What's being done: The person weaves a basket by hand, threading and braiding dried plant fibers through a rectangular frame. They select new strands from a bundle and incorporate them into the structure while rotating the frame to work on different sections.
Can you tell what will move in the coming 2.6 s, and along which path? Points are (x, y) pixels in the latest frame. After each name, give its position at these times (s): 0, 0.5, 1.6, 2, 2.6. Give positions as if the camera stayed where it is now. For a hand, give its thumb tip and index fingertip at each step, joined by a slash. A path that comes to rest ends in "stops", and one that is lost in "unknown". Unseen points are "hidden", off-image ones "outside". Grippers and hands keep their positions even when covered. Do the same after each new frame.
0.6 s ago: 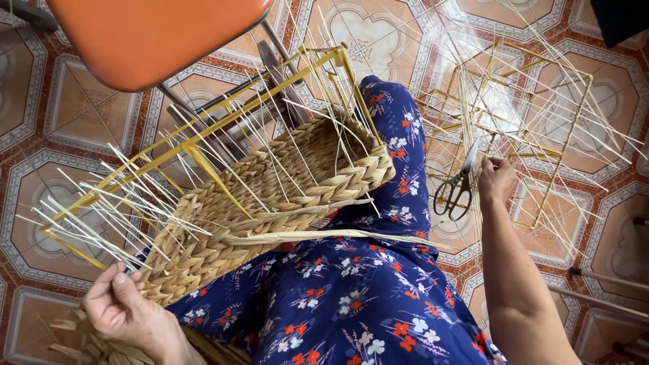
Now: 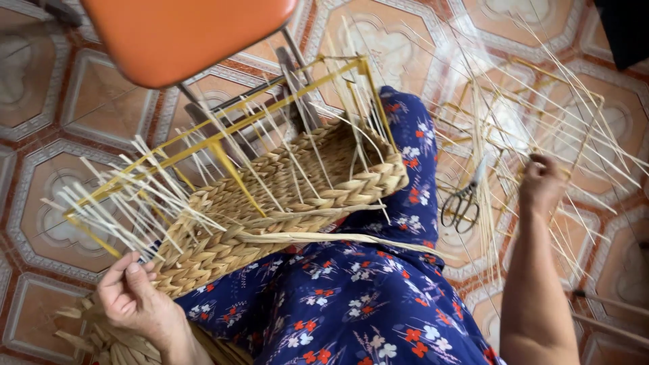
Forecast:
woven basket with yellow frame: (262, 182) (249, 197) stops
thin pale strand: hidden hidden (248, 306) (219, 275) (213, 260)
left hand: (129, 265)/(126, 262) (256, 265)/(262, 248) (179, 253)/(180, 220) (162, 239)/(171, 212) (146, 243)/(159, 216)

